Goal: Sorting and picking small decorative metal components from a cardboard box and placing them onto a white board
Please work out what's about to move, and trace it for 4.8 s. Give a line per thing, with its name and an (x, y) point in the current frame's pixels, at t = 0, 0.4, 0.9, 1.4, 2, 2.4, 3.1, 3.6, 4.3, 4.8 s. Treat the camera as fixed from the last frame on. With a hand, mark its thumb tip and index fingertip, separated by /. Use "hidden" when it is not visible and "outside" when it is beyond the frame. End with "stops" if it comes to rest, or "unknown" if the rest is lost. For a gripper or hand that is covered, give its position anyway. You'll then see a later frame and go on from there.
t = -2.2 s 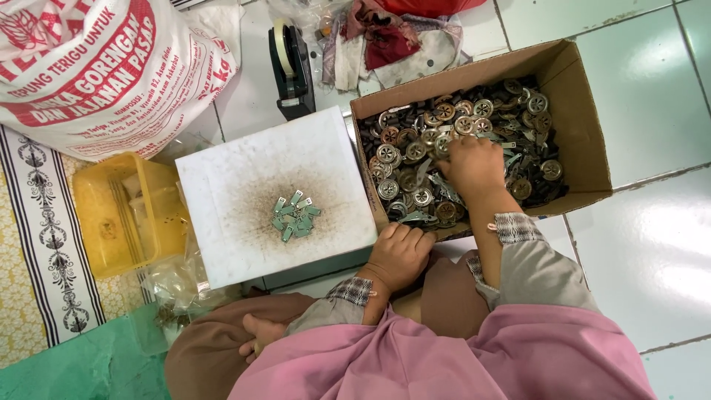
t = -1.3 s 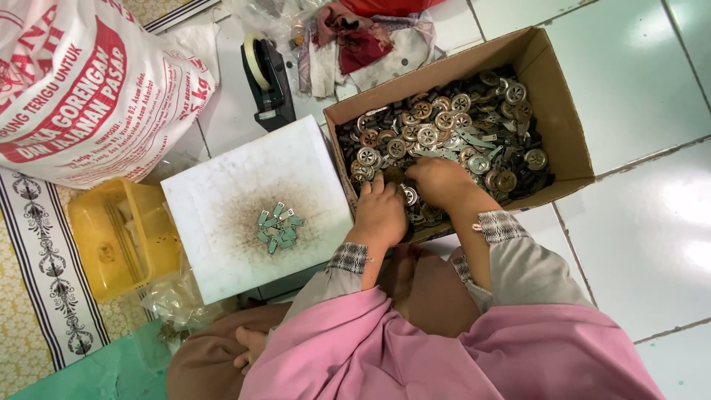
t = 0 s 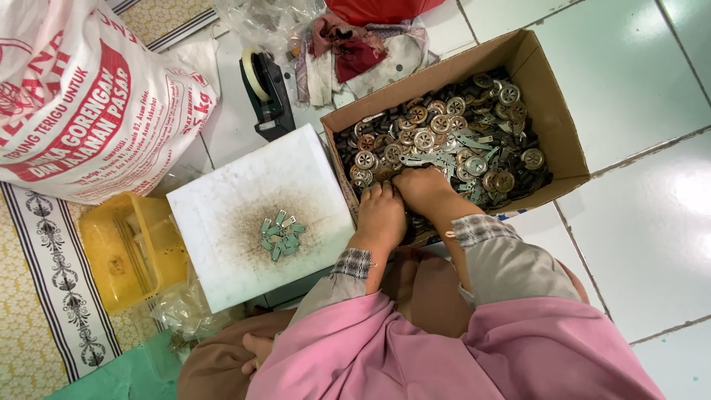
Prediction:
small flat metal tab: hidden hidden hidden hidden hidden hidden (257, 272) (272, 234) hidden hidden
small flat metal tab: hidden hidden hidden hidden hidden hidden (322, 236) (273, 225) hidden hidden
left hand: (398, 210)/(393, 192) (394, 207)/(397, 202) (399, 211)/(398, 208) (400, 211)/(398, 206) (403, 213)/(399, 209) (401, 199)/(400, 202) (261, 268)/(263, 268) (269, 235)/(267, 230) (323, 234)/(322, 230) (413, 188)/(414, 166)
right hand: (404, 190)/(402, 191) (412, 196)/(411, 194) (430, 184)/(416, 184) (421, 188)/(407, 186) (419, 174)/(411, 172) (412, 178)/(414, 177) (322, 242)/(310, 237) (279, 226)/(275, 219) (456, 156)/(448, 146) (451, 154)/(444, 136)

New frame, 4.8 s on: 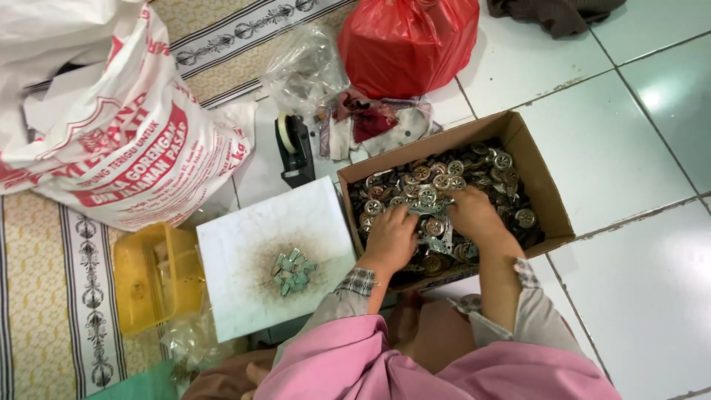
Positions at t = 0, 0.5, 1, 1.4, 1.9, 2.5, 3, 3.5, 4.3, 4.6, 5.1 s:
left hand: (415, 237)/(416, 217) (408, 239)/(407, 206) (420, 245)/(423, 217) (420, 243)/(417, 233) (422, 244)/(421, 222) (416, 243)/(419, 223) (415, 241)/(418, 228) (419, 245)/(416, 229) (422, 242)/(425, 226) (419, 239)/(423, 224) (417, 241)/(424, 220)
right hand: (450, 209)/(444, 194) (422, 234)/(406, 224) (466, 204)/(458, 190) (471, 205)/(460, 194) (467, 204)/(451, 196) (458, 214)/(440, 210) (460, 217)/(454, 214) (461, 215)/(456, 214) (462, 216)/(457, 216) (458, 221)/(457, 224) (461, 220)/(458, 215)

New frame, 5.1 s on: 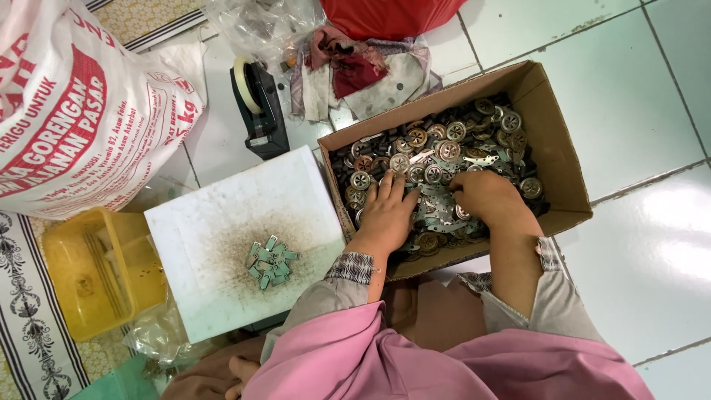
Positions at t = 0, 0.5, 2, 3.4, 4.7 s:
left hand: (409, 218)/(417, 194) (410, 216)/(412, 202) (404, 215)/(410, 192) (406, 212)/(411, 200) (367, 246)/(364, 247)
right hand: (459, 194)/(455, 187) (454, 188)/(446, 184) (505, 165)/(501, 149) (484, 169)/(483, 159) (387, 226)/(383, 219)

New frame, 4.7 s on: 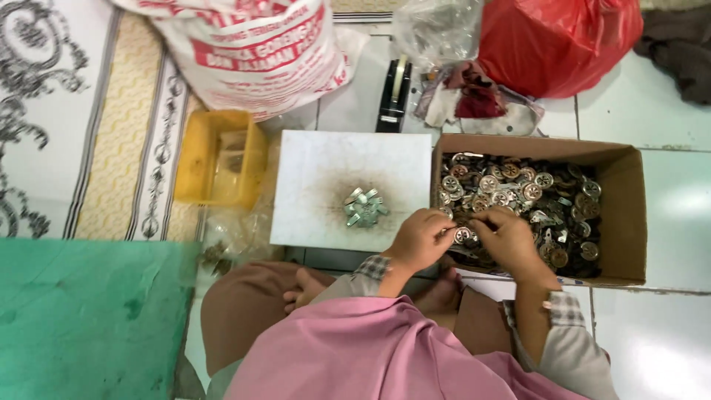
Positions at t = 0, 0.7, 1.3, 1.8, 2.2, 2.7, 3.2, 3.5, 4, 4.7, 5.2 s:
small flat metal tab: (449, 230) (370, 196) hidden hidden hidden hidden hidden hidden hidden hidden hidden
small flat metal tab: (470, 222) (381, 202) (389, 215) hidden hidden hidden hidden hidden hidden hidden hidden
left hand: (456, 228)/(455, 226) (370, 205)/(368, 205) (377, 212)/(374, 204) (468, 254)/(467, 247) (474, 240)/(473, 221) (495, 253)/(499, 232) (488, 256)/(490, 232) (486, 240)/(487, 222) (477, 247)/(480, 228) (497, 234)/(506, 222) (475, 248)/(477, 246)
right hand: (473, 223)/(471, 216) (394, 211)/(389, 205) (411, 227)/(399, 218) (567, 238)/(556, 222) (527, 249)/(506, 241) (534, 215)/(523, 202) (511, 233)/(510, 216) (523, 221)/(524, 215) (489, 196)/(487, 194) (513, 228)/(511, 226) (520, 233)/(517, 225)

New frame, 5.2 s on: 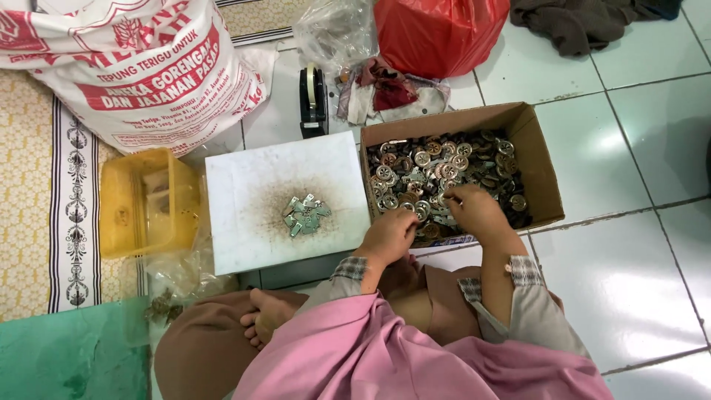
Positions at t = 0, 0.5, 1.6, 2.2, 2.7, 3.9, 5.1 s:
small flat metal tab: hidden hidden hidden (393, 205) (396, 206) (415, 214) (418, 218)
left hand: (415, 226)/(417, 224) (414, 227)/(414, 224) (407, 220)/(410, 219) (391, 203)/(393, 206) (392, 203)/(394, 206) (409, 211)/(412, 212) (412, 219)/(413, 219)
right hand: (451, 201)/(447, 195) (464, 205)/(467, 198) (439, 189)/(436, 179) (422, 200)/(416, 191) (415, 202)/(412, 199) (487, 200)/(481, 193) (492, 195)/(484, 193)

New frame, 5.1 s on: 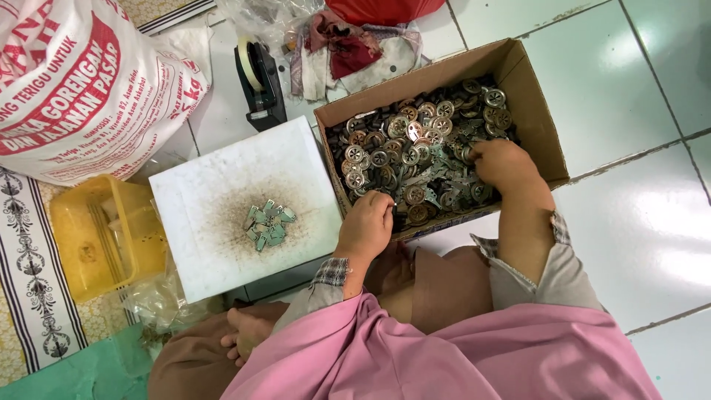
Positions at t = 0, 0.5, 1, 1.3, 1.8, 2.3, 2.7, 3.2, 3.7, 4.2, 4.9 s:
small flat metal tab: (394, 206) (394, 205) (393, 204) (391, 205) (264, 226) (255, 216) hidden hidden hidden hidden hidden
small flat metal tab: hidden hidden hidden (420, 174) (315, 202) (288, 197) hidden hidden hidden hidden hidden
left hand: (388, 208)/(389, 207) (388, 208)/(389, 206) (388, 207)/(391, 205) (390, 205)/(390, 201) (267, 227)/(262, 225) (262, 216)/(256, 213) (284, 228)/(284, 226) (424, 204)/(424, 198) (419, 203)/(419, 181) (417, 204)/(419, 179) (414, 203)/(415, 175)
right hand: (480, 161)/(472, 158) (446, 189)/(445, 178) (446, 173)/(447, 170) (424, 181)/(423, 173) (325, 201)/(316, 195) (292, 206)/(288, 194) (334, 222)/(325, 211) (484, 167)/(477, 155) (468, 182)/(465, 179) (451, 166)/(444, 154) (439, 166)/(425, 152)

